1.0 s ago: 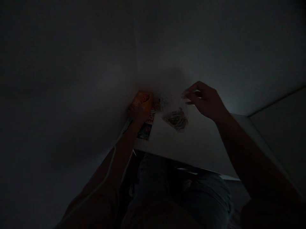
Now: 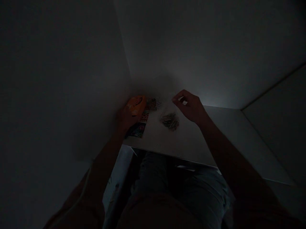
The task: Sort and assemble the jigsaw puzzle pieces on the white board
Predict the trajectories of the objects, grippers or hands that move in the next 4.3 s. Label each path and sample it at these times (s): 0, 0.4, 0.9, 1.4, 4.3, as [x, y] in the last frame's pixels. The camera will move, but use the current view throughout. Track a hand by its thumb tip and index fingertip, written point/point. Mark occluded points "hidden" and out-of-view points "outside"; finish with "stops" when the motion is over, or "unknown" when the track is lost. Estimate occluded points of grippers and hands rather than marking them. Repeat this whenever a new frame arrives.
orange puzzle box: [135, 108] [138, 133] [151, 146] [183, 125] [187, 102]
clear plastic bag of puzzle pieces: [170, 119] [146, 92] [140, 100] stops
left hand: [143, 116]/[135, 104] [136, 155]/[122, 135] [148, 177]/[130, 149] [188, 146]/[174, 126] [194, 109]/[189, 108]
right hand: [174, 101]/[175, 101] [141, 62]/[147, 63] [151, 85]/[151, 82] [216, 138]/[214, 137] [217, 139]/[213, 138]

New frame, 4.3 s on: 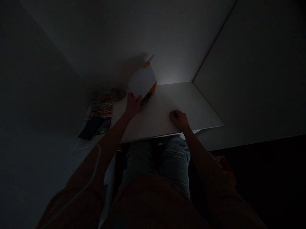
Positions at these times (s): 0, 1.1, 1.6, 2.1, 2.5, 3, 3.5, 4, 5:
orange puzzle box: [144, 88] [113, 100] [104, 106] [94, 113] stops
small bunch of green-backed jigsaw pieces: hidden hidden hidden hidden hidden [148, 93] [148, 93] [148, 93] [158, 89]
left hand: [142, 94]/[142, 94] [88, 112]/[98, 114] unknown
right hand: [172, 114]/[170, 114] [171, 115]/[170, 115] [171, 116]/[170, 116] [170, 116]/[169, 116] [170, 115]/[169, 115] [170, 114]/[169, 115] [170, 115]/[169, 115] [157, 102]/[157, 96] [160, 91]/[160, 89]

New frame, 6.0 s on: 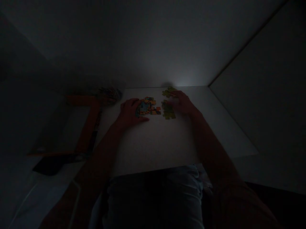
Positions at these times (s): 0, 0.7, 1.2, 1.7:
pile of colourful jigsaw pieces: [147, 107] [146, 107] [145, 106] [139, 101]
small bunch of green-backed jigsaw pieces: [169, 104] [166, 105] [165, 104] [157, 107]
left hand: [147, 119]/[144, 101] [144, 111]/[143, 101] [144, 110]/[141, 100] [143, 104]/[135, 93]
right hand: [169, 104]/[171, 94] [169, 115]/[167, 103] [167, 110]/[166, 98] [160, 119]/[160, 87]

